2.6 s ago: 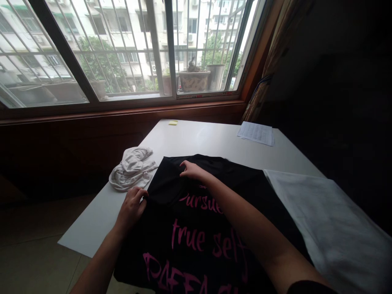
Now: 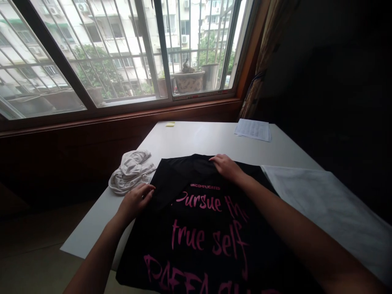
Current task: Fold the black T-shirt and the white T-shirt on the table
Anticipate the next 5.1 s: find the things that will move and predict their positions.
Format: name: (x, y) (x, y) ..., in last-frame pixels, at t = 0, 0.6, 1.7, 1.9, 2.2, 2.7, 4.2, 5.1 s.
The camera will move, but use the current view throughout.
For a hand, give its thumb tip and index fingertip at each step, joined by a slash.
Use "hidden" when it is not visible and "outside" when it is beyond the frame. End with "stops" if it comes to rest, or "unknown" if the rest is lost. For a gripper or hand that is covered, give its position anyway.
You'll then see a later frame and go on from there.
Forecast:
black T-shirt with pink lettering: (206, 243) (204, 243) (199, 223) stops
left hand: (153, 191)/(156, 190) (166, 160)/(165, 158) (193, 159)/(188, 152) (192, 157)/(188, 150) (191, 156)/(187, 149) (192, 156)/(187, 149) (148, 235)/(152, 213) (144, 245)/(148, 224)
right hand: (214, 163)/(209, 161) (236, 163)/(237, 162) (211, 161)/(212, 154) (210, 160)/(212, 153) (211, 160)/(212, 153) (211, 161)/(213, 153) (252, 246)/(247, 219) (254, 249)/(248, 221)

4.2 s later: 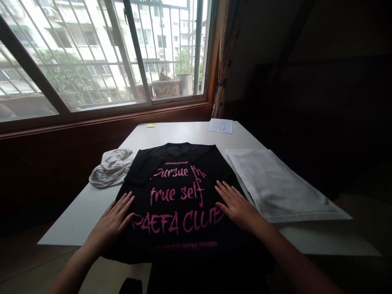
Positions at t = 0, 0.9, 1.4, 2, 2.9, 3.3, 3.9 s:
left hand: (132, 215)/(136, 197) (129, 218)/(132, 203) (114, 225)/(112, 225) (134, 232)/(140, 220) (107, 242)/(97, 224) (110, 255)/(110, 241) (105, 268)/(109, 258)
right hand: (217, 205)/(214, 187) (219, 207)/(215, 189) (212, 208)/(207, 196) (149, 212)/(152, 211) (161, 206)/(161, 205) (161, 205)/(162, 204) (170, 213)/(170, 207)

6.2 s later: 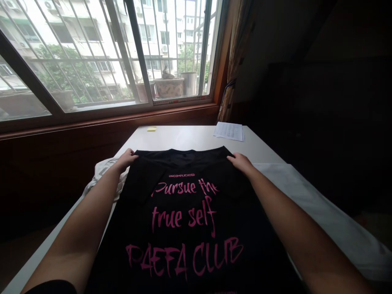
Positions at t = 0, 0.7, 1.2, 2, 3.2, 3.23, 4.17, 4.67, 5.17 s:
black T-shirt with pink lettering: (184, 221) (186, 200) (186, 202) (186, 207) (187, 209) (187, 210) (188, 211) stops
right hand: (227, 157)/(229, 159) (223, 162)/(223, 155) (268, 219)/(264, 216) (284, 244)/(283, 251) (255, 252)/(253, 255) (255, 252)/(253, 255) (276, 290)/outside (288, 293)/outside outside

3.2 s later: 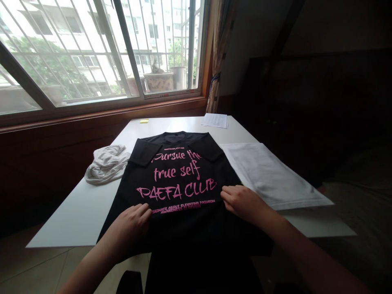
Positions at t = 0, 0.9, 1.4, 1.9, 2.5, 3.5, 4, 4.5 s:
left hand: (145, 220)/(149, 222) (148, 241)/(150, 248) (151, 242)/(154, 247) (108, 251)/(114, 240) (110, 249)/(109, 244) unknown
right hand: (227, 200)/(226, 202) (239, 221)/(239, 225) (247, 221)/(247, 226) (264, 231)/(260, 231) (273, 232)/(273, 237) (277, 232)/(278, 229) (284, 249)/(277, 234) (221, 193)/(219, 177)

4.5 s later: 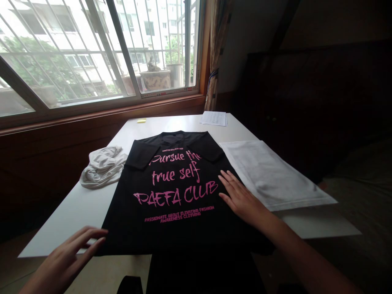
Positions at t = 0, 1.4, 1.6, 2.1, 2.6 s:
right hand: (220, 193)/(218, 177) (210, 181)/(213, 167) (210, 181)/(213, 166) (224, 190)/(220, 183) (259, 226)/(266, 230)

